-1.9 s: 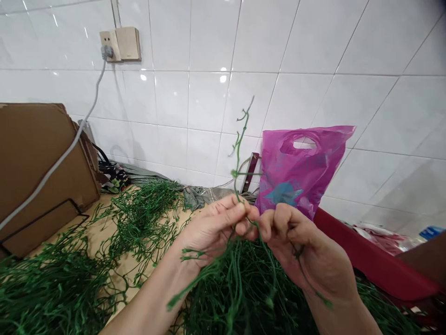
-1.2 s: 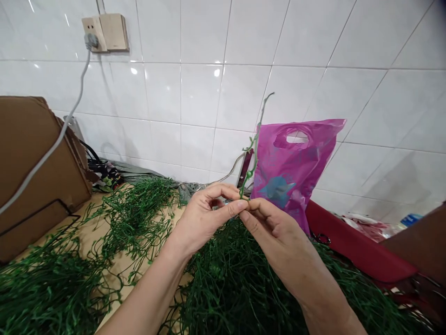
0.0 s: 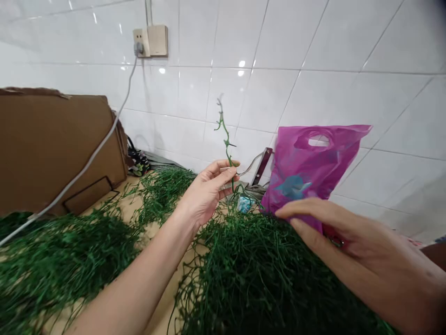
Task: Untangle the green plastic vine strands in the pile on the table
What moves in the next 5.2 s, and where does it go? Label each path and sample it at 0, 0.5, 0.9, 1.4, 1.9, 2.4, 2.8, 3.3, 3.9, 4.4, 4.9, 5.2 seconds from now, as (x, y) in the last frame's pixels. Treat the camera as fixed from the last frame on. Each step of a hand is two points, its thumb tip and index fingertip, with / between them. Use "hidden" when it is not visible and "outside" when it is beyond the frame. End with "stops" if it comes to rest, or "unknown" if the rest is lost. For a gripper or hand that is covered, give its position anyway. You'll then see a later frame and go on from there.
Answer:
green plastic vine sprig: (231, 167) (184, 268) (160, 276) (161, 275) (174, 273) (184, 284) (181, 285) (183, 281) (181, 281) (178, 288) (175, 282) (175, 282)
left hand: (237, 170)/(234, 168) (195, 264)/(186, 259) (174, 252)/(170, 254) (168, 250)/(166, 253) (175, 263)/(176, 266) (187, 280)/(181, 279) (188, 284)/(182, 286) (183, 285)/(178, 286) (186, 283)/(177, 271) (186, 283)/(182, 273) (181, 272)/(176, 274) (180, 269)/(175, 272)
right hand: (292, 226)/(279, 219) (195, 293)/(196, 306) outside/(165, 320) (200, 323)/(187, 295) (178, 286)/(178, 293) (188, 277)/(186, 276) (185, 280)/(185, 279) (186, 285)/(189, 288) (188, 279)/(187, 274) (182, 284)/(184, 280) (183, 286)/(187, 290) (182, 284)/(181, 280)

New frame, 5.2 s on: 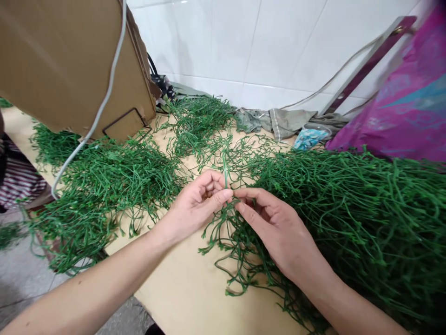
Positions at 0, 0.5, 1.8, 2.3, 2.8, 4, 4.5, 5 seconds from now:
green plastic vine sprig: (227, 203) (227, 204) (232, 204) (231, 200) (241, 203) (235, 192) (225, 189) (230, 196)
left hand: (234, 189)/(227, 193) (237, 188)/(226, 192) (237, 194)/(227, 197) (235, 190)/(225, 194) (238, 193)/(237, 195) (224, 176)/(222, 183) (221, 171)/(217, 179) (231, 183)/(226, 189)
right hand: (236, 205)/(233, 202) (236, 206)/(238, 209) (240, 208)/(243, 213) (249, 206)/(243, 199) (258, 202)/(263, 206) (265, 190)/(267, 194) unknown

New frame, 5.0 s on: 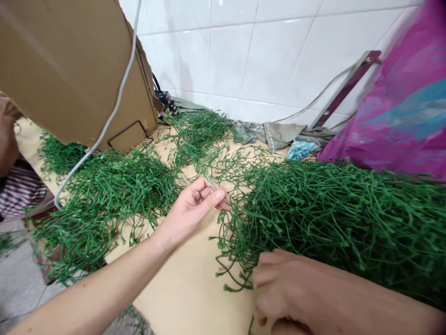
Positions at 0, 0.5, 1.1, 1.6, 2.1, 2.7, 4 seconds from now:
green plastic vine sprig: (226, 205) (232, 213) (230, 211) (236, 220) (239, 224) (237, 222) (227, 204)
left hand: (226, 193)/(222, 198) (237, 202)/(230, 207) (229, 193)/(226, 200) (244, 213)/(232, 218) (245, 225)/(234, 226) (248, 213)/(232, 219) (230, 193)/(220, 194)
right hand: (258, 311)/outside (248, 221)/(242, 224) (247, 213)/(239, 215) (250, 214)/(246, 222) (251, 224)/(249, 229) (247, 214)/(245, 213) (259, 208)/(251, 214)

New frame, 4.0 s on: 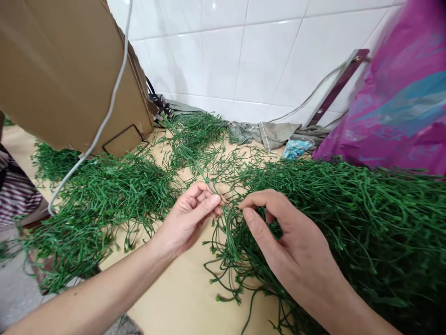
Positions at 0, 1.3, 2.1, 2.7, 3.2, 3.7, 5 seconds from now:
green plastic vine sprig: (220, 207) (223, 203) (227, 203) (223, 204) (221, 206) (272, 241) hidden
left hand: (221, 196)/(213, 197) (225, 201)/(223, 204) (229, 199)/(223, 202) (221, 191)/(214, 195) (219, 196)/(221, 202) (255, 283)/(273, 304) (208, 317)/(224, 271)
right hand: (251, 210)/(243, 216) (247, 213)/(239, 220) (255, 208)/(248, 208) (241, 226)/(242, 244) (233, 225)/(229, 236) (232, 235)/(228, 229) (236, 225)/(226, 223)

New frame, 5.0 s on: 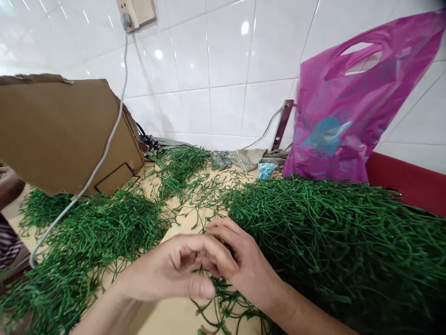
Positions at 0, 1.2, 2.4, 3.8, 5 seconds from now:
green plastic vine sprig: hidden (212, 116) (220, 134) (265, 141) (260, 143)
left hand: (178, 326)/(197, 288) (199, 104)/(194, 93) (206, 121)/(212, 120) (268, 143)/(268, 136) (254, 143)/(257, 139)
right hand: (212, 246)/(203, 245) (244, 192)/(248, 166) (244, 192)/(254, 192) (280, 128)/(284, 134) (280, 141)/(281, 137)

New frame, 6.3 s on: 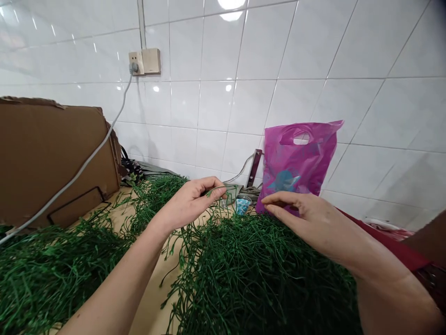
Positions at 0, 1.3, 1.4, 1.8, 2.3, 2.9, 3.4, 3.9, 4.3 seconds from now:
green plastic vine sprig: (220, 207) (223, 206) (215, 206) (214, 209) (211, 217) (220, 211) (223, 214) (214, 208) (225, 207)
left hand: (227, 189)/(220, 200) (227, 196)/(220, 207) (224, 193)/(216, 204) (224, 196)/(218, 207) (227, 203)/(216, 215) (230, 200)/(222, 208) (232, 207)/(225, 220) (223, 191)/(223, 199) (231, 199)/(227, 201)
right hand: (270, 197)/(264, 199) (244, 192)/(247, 195) (254, 187)/(254, 183) (230, 201)/(223, 200) (264, 194)/(253, 197) (228, 200)/(225, 203) (235, 210)/(234, 213) (262, 211)/(260, 214) (230, 201)/(229, 201)

